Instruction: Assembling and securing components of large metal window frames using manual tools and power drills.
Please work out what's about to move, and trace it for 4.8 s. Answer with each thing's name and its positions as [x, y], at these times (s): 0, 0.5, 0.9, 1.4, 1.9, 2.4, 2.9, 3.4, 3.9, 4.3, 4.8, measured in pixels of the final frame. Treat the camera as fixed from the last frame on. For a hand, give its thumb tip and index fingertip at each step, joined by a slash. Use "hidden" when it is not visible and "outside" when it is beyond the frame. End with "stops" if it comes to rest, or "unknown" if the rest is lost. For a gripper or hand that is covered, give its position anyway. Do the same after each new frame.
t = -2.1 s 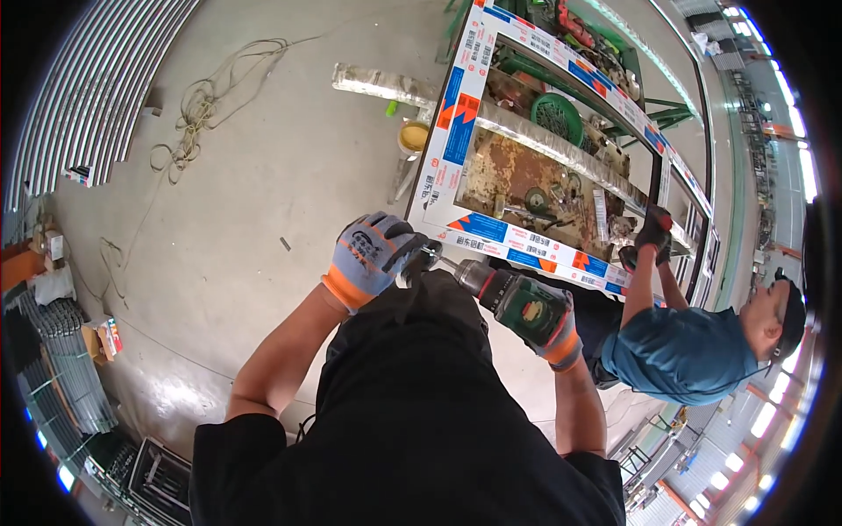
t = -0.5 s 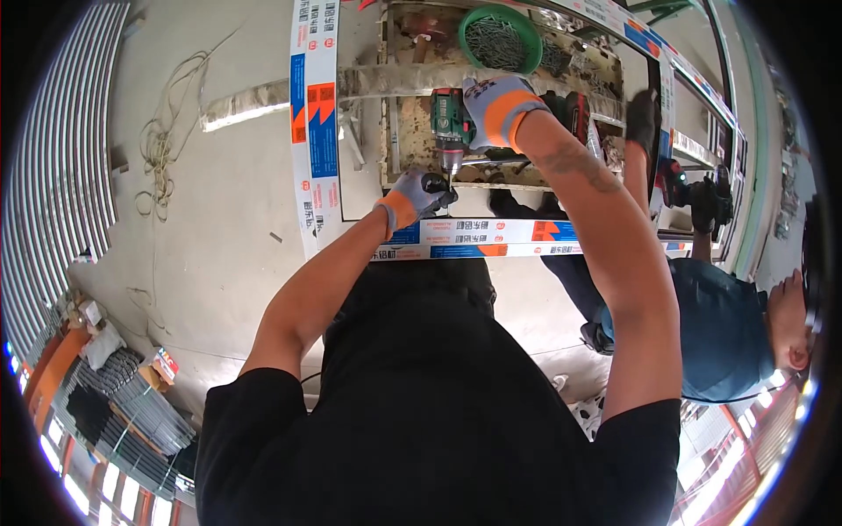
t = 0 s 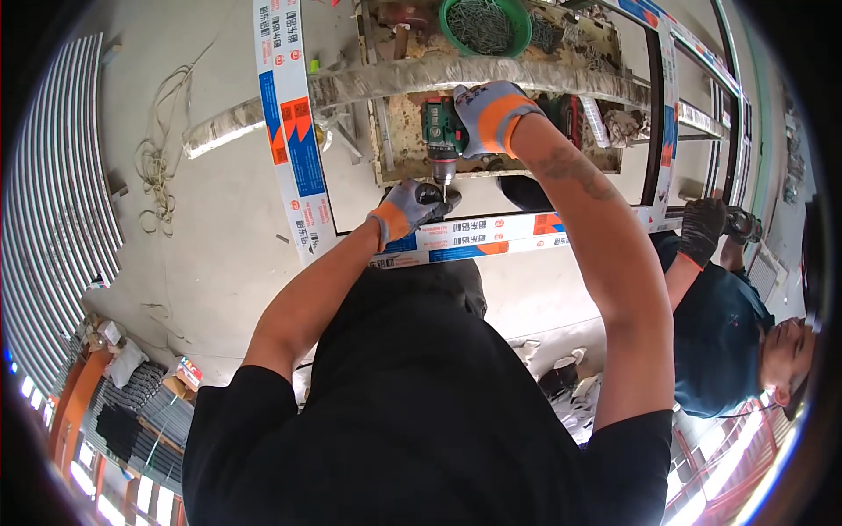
green cordless drill: [442, 131] [437, 136] [426, 136] [433, 137] [427, 138] [427, 140] [427, 140] [428, 141] [432, 145] [432, 147] [432, 152]
left hand: [448, 206]/[440, 203] [441, 214]/[434, 208] [432, 211]/[437, 202] [443, 212]/[444, 204] [423, 174]/[426, 155] [425, 116]/[421, 107] [423, 117]/[418, 106] [424, 117]/[420, 105] [426, 121]/[423, 110] [424, 121]/[422, 115] [424, 129]/[419, 120]
right hand: [473, 148]/[470, 102] [467, 150]/[457, 97] [466, 149]/[447, 95] [464, 145]/[458, 103] [464, 149]/[452, 101] [461, 142]/[447, 107] [459, 140]/[447, 107] [458, 141]/[445, 103] [459, 147]/[448, 108] [459, 150]/[449, 114] [457, 154]/[446, 118]

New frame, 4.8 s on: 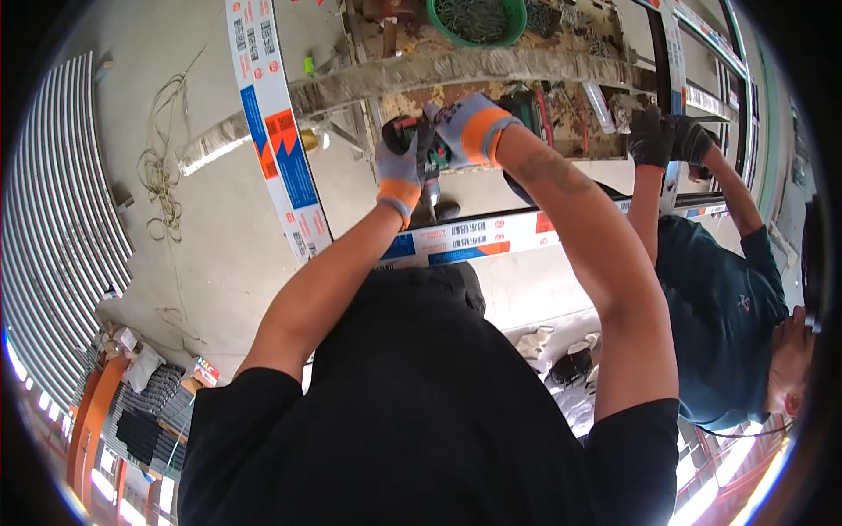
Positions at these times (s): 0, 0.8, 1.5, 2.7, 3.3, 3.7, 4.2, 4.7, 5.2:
green cordless drill: [428, 151] [430, 152] [428, 147] [449, 148] [441, 156] [443, 154] [467, 147] [493, 331] [502, 302]
left hand: [417, 129]/[412, 119] [421, 131]/[416, 121] [389, 220]/[382, 196] [398, 249]/[388, 232] [399, 251]/[386, 233] [397, 250]/[386, 234] [384, 245]/[350, 219] [444, 310]/[444, 304] [379, 323]/[446, 292]
right hand: [454, 152]/[440, 115] [456, 153]/[443, 117] [463, 166]/[449, 116] [473, 157]/[475, 154] [466, 168]/[456, 164] [470, 169]/[458, 167] [475, 176]/[452, 160] [469, 272]/[458, 247] [471, 242]/[470, 217]

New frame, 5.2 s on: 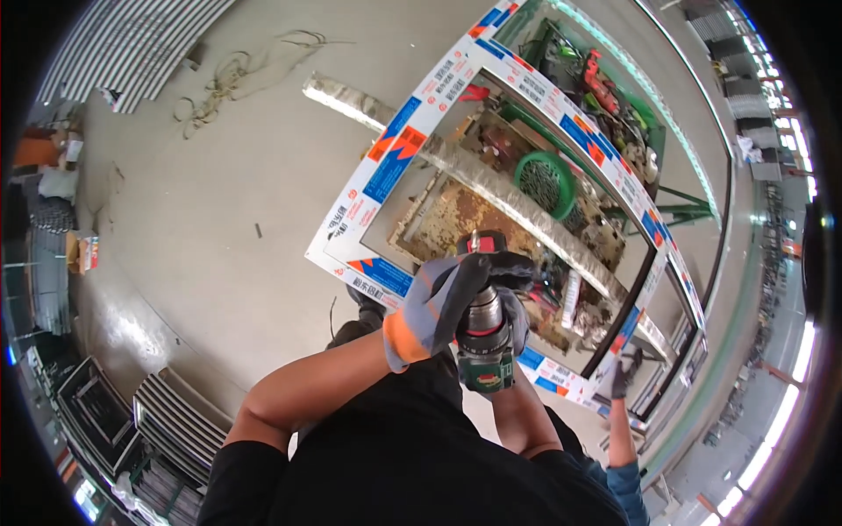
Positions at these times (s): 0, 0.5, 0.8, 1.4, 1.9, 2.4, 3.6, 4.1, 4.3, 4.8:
green cordless drill: [484, 345] [525, 292] [523, 284] [509, 293] [503, 296] [498, 293] [484, 278] [479, 271] [482, 274] [475, 260]
left hand: [474, 253]/[509, 271] [505, 213]/[521, 228] [493, 215]/[509, 232] [483, 230]/[492, 244] [479, 229]/[488, 245] [471, 232]/[480, 248] [400, 290]/[394, 285] [403, 284]/[392, 288] [404, 285]/[392, 291] [403, 285]/[395, 285]
right hand: [456, 313]/[470, 293] [496, 279]/[509, 258] [495, 290]/[507, 258] [481, 303]/[488, 270] [472, 306]/[480, 275] [482, 292]/[488, 270] [487, 294]/[468, 281] [489, 279]/[468, 268] [491, 279]/[471, 273] [489, 274]/[464, 260]

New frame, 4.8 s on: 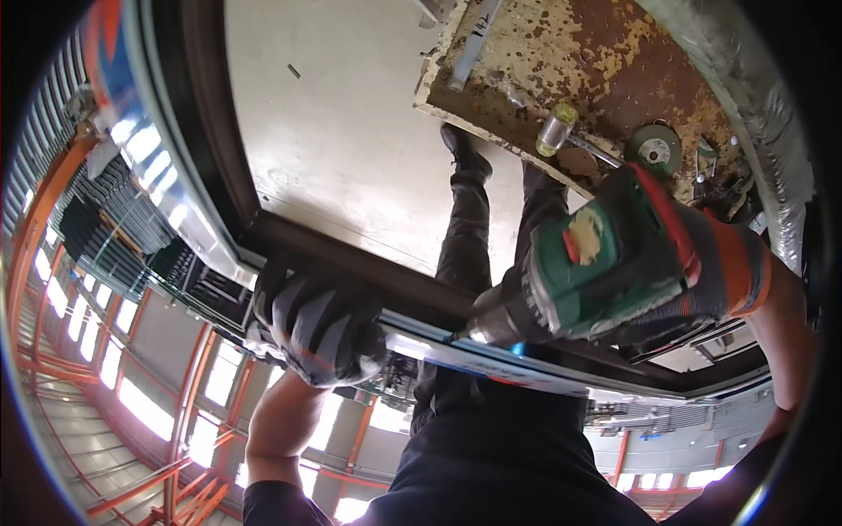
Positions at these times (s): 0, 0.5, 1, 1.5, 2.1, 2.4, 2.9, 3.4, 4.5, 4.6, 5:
green cordless drill: [599, 270] [632, 255] [616, 276] [621, 301] [615, 233] [616, 230] [633, 214] [657, 243] [666, 235] [693, 265] [715, 301]
left hand: [371, 328]/[366, 305] [386, 308]/[381, 298] [393, 337]/[390, 311] [410, 343]/[398, 321] [420, 331]/[417, 301] [417, 322]/[417, 303] [418, 321]/[407, 301] [413, 323]/[397, 310] [415, 323]/[403, 304] [413, 325]/[399, 304] [412, 329]/[412, 296]
right hand: [612, 339]/[564, 265] [625, 312]/[563, 263] [647, 301]/[613, 246] [640, 281]/[618, 232] [616, 321]/[577, 227] [632, 333]/[610, 287] [648, 302]/[595, 200] [661, 316]/[581, 258] [676, 304]/[609, 276] [687, 308]/[622, 287] [676, 332]/[617, 268]

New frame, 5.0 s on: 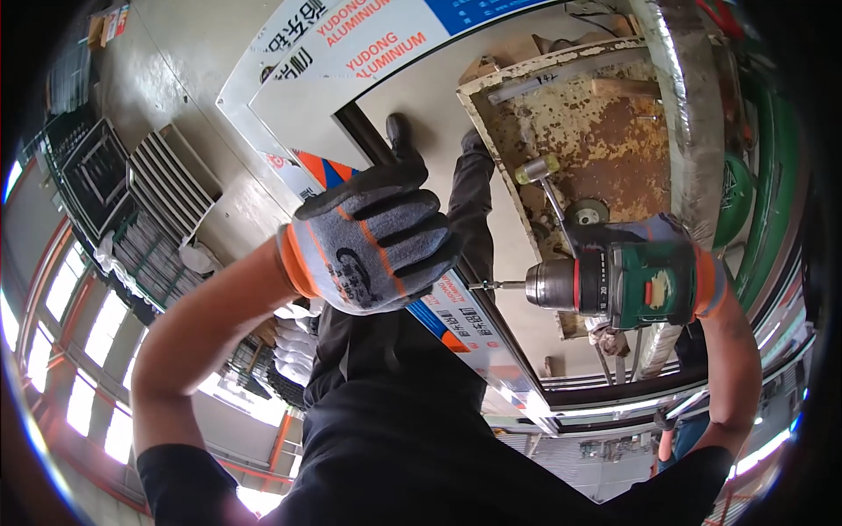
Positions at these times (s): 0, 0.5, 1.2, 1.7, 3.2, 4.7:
green cordless drill: [637, 283] [630, 283] [623, 259] [618, 262] [583, 258] [588, 165]
left hand: [407, 267]/[435, 234] [392, 269]/[426, 234] [395, 268]/[425, 237] [408, 255]/[429, 237] [407, 265]/[426, 240] [444, 260]/[448, 233]
right hand: [607, 301]/[586, 256] [620, 286]/[600, 257] [617, 283]/[591, 259] [600, 263]/[576, 241] [567, 258]/[543, 231] [603, 197]/[634, 174]

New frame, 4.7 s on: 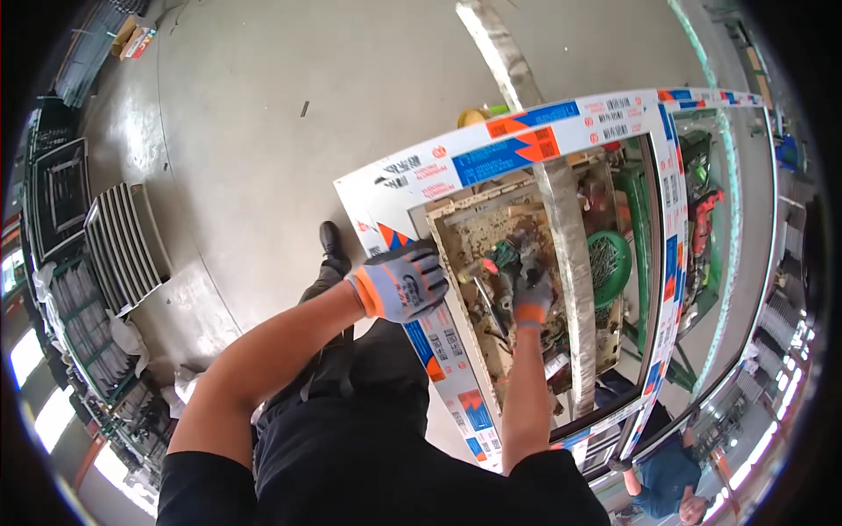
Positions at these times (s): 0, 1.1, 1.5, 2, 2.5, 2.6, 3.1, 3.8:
large metal window frame with printed film: [672, 243] [672, 243] [672, 243] [672, 243] [672, 243] [672, 243] [690, 295] [781, 295]
left hand: [435, 301]/[437, 285] [183, 142]/[184, 146] [221, 55]/[220, 56] outside outside [607, 13]/[603, 15] [695, 99]/[684, 112] unknown
right hand: [522, 280]/[541, 260] [545, 256]/[554, 269] [562, 116]/[593, 163] [564, 150]/[583, 192] [560, 121]/[570, 159] [557, 117]/[563, 155] [557, 103]/[567, 145] [654, 77]/[667, 117]

